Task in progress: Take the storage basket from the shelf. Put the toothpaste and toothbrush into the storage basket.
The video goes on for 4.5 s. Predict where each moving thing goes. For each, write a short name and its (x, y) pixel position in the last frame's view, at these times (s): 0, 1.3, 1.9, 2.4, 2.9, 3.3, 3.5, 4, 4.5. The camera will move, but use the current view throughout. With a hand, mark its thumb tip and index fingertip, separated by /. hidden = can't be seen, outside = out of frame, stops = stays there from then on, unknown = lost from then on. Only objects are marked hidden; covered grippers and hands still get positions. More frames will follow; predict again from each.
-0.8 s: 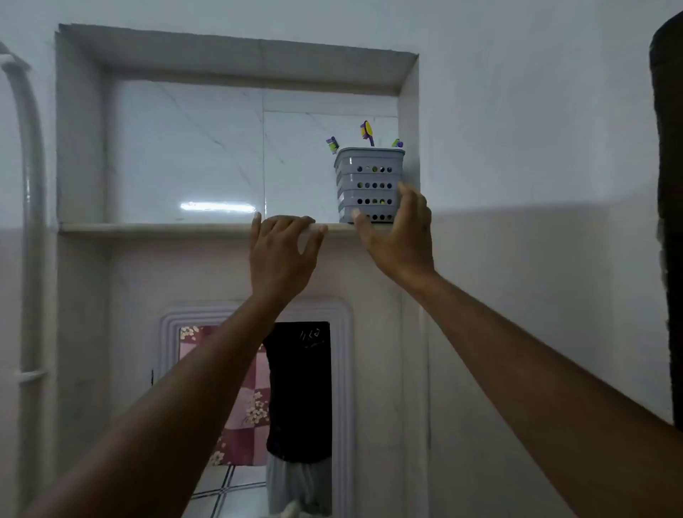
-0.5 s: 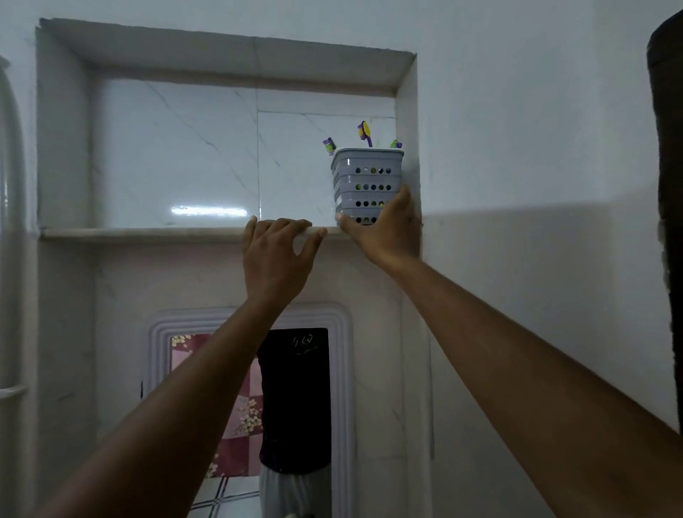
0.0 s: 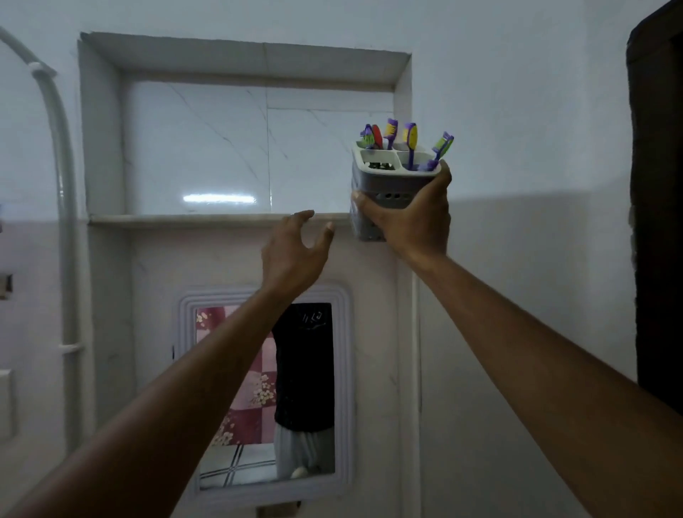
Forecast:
gray perforated toothbrush basket: (393, 192) outside outside outside outside outside outside outside outside
left hand: (332, 223)/(310, 209) outside outside outside outside outside outside outside outside
right hand: (354, 191)/(435, 160) outside outside outside outside outside outside outside outside

